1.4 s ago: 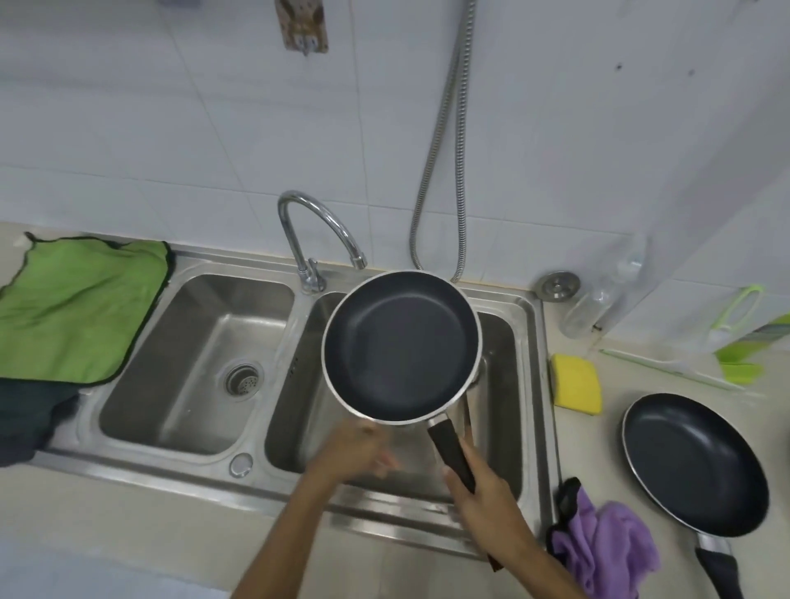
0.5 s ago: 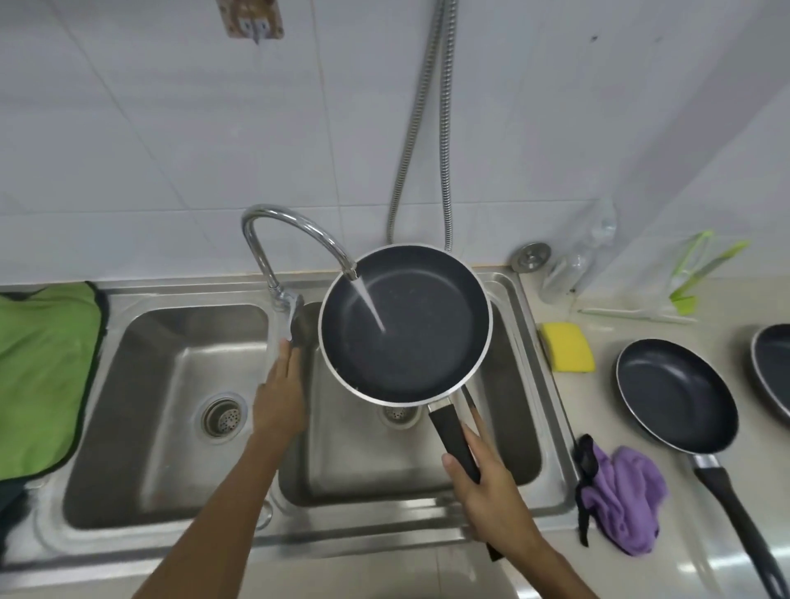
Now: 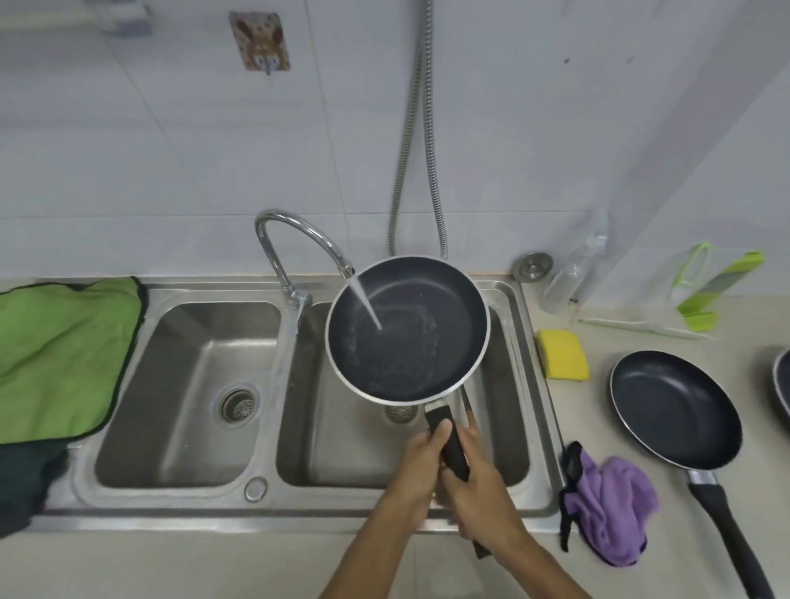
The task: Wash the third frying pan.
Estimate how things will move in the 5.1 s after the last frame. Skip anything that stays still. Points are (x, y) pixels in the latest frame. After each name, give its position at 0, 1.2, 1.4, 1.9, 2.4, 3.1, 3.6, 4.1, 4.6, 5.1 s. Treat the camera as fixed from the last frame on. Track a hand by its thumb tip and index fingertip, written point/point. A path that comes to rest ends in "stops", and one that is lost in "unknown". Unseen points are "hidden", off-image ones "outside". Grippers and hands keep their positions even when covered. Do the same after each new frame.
purple frying pan with black interior: (407, 331) (381, 342) (406, 331) (392, 320) (403, 327) (387, 351) (376, 363) (374, 375) (395, 368) (394, 350)
chrome faucet lever: (300, 309) (300, 309) (300, 309) (300, 309) (287, 301) (295, 287) stops
left hand: (451, 430)/(471, 443) (445, 430)/(457, 446) (460, 415)/(472, 433) (296, 362)/(315, 374) (280, 299)/(289, 299) (420, 423)/(429, 435) (439, 428)/(459, 437) (441, 439)/(465, 448) (455, 454)/(467, 477) (425, 460)/(414, 487)
right hand: (440, 459)/(434, 426) (444, 469)/(430, 425) (458, 452)/(446, 413) (427, 446)/(423, 403) (436, 452)/(436, 400) (444, 461)/(460, 407) (464, 498)/(445, 423) (462, 506)/(448, 434) (447, 473)/(433, 476) (510, 474)/(504, 460)

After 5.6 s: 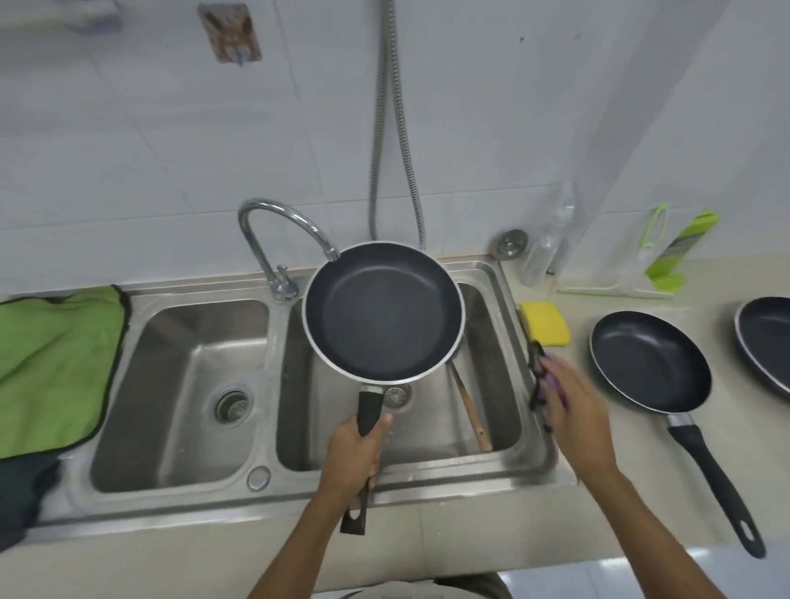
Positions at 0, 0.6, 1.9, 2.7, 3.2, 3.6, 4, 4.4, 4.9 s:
purple frying pan with black interior: (384, 314) (397, 320) (489, 358) (474, 346) (466, 333) (453, 315) (453, 306) (465, 304) (434, 327)
purple cloth with black trim: (549, 387) (454, 322) (414, 340) (391, 277) (413, 324) (428, 371) (493, 278) (499, 314) (509, 315)
left hand: (390, 415)/(378, 439) (364, 444)/(353, 456) (413, 474)/(395, 484) (406, 459)/(390, 470) (403, 450)/(391, 460) (412, 441)/(402, 451) (434, 427)/(421, 443) (424, 420)/(412, 417) (389, 466)/(375, 446)
right hand: (549, 381)/(544, 362) (442, 346)/(435, 317) (396, 350)/(396, 311) (399, 283)/(391, 263) (403, 346)/(389, 320) (425, 369)/(413, 348) (484, 291)/(476, 270) (501, 302)/(486, 301) (497, 338)/(469, 319)

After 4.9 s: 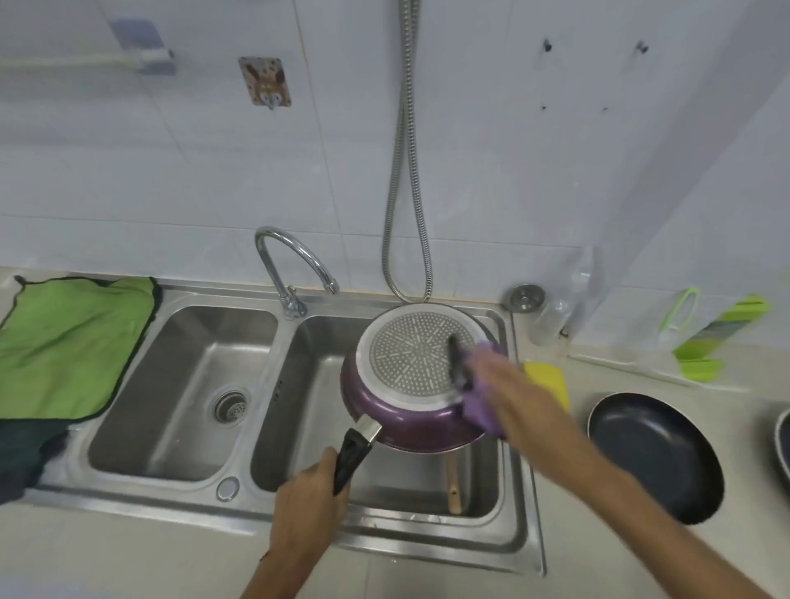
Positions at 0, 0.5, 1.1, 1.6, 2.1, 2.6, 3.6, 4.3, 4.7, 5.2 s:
purple frying pan with black interior: (420, 377) (431, 385) (403, 367) (377, 384) (367, 381) (380, 376) outside outside outside outside
purple cloth with black trim: (479, 388) (467, 320) (464, 342) (439, 374) (558, 510) (560, 535) stops
left hand: (344, 510)/(333, 488) (325, 495)/(322, 475) (327, 465)/(314, 460) (343, 491)/(317, 498) (347, 498)/(326, 529) (405, 515)/(389, 542) outside outside outside outside
right hand: (466, 408)/(440, 384) (474, 316)/(478, 315) (474, 335)/(472, 316) (453, 375)/(445, 354) (570, 489)/(570, 492) (456, 497)/(457, 507) outside outside outside outside

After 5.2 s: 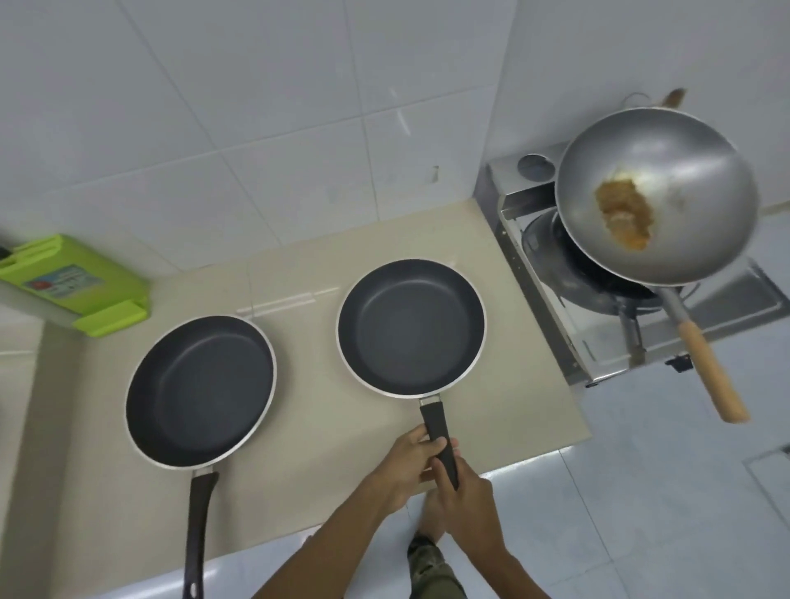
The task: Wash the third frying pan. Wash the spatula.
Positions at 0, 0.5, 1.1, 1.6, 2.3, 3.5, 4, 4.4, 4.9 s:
purple frying pan with black interior: (411, 329) (428, 321) (416, 329) (319, 410) hidden hidden hidden hidden hidden
left hand: (443, 442)/(454, 440) (456, 435)/(464, 431) (443, 454)/(433, 434) (133, 538)/(113, 498) outside outside outside outside outside
right hand: (438, 461)/(440, 444) (453, 450)/(450, 442) (450, 458)/(460, 468) (210, 512)/(221, 456) outside outside outside outside outside

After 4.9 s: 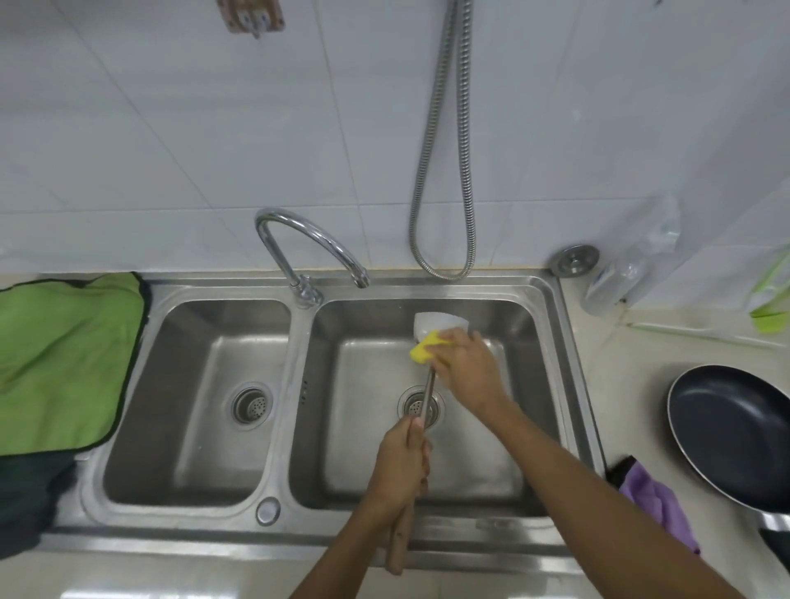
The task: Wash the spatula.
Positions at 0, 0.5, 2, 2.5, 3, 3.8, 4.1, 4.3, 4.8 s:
metal spatula with wooden handle: (427, 398) (428, 406) (422, 410) (427, 402) (402, 382) (413, 400) (406, 390) (431, 398) (435, 399)
yellow sponge: (428, 347) (440, 347) (429, 362) (456, 331) (428, 335) (427, 339) (515, 355) (582, 335) (595, 351)
left hand: (419, 419)/(429, 443) (421, 428)/(428, 455) (413, 425)/(423, 446) (399, 451)/(404, 419) (387, 424)/(385, 394) (394, 442)/(398, 411) (395, 442)/(394, 416) (420, 442)/(424, 426) (435, 426)/(442, 424)
right hand: (435, 365)/(432, 354) (462, 356)/(459, 352) (440, 366)/(442, 356) (464, 340)/(466, 336) (433, 322)/(440, 328) (428, 333)/(431, 335) (518, 336)/(517, 342) (594, 332)/(595, 333) (523, 367)/(520, 365)

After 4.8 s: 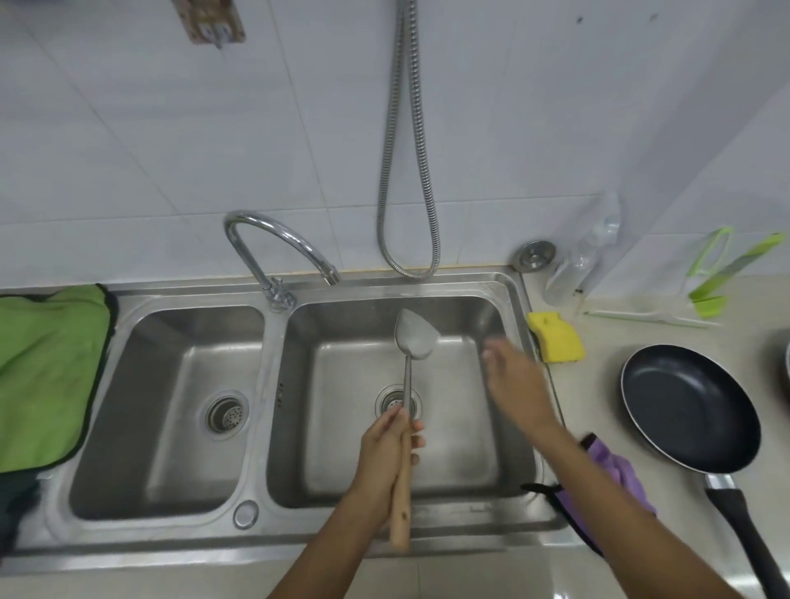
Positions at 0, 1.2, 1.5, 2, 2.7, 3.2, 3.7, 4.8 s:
metal spatula with wooden handle: (407, 389) (405, 382) (404, 391) (411, 390) (403, 373) (423, 369) (437, 399) (397, 412)
left hand: (409, 415)/(415, 414) (335, 397)/(322, 380) (410, 424)/(421, 426) (426, 418)/(441, 419) (273, 344)/(277, 343) (280, 283)/(286, 281) (343, 404)/(349, 396) (410, 432)/(421, 441)
right hand: (489, 354)/(486, 353) (415, 402)/(412, 426) (418, 412)/(415, 427) (440, 439)/(435, 423) (413, 392)/(406, 401) (433, 399)/(429, 387) (449, 430)/(448, 439) (508, 431)/(495, 412)

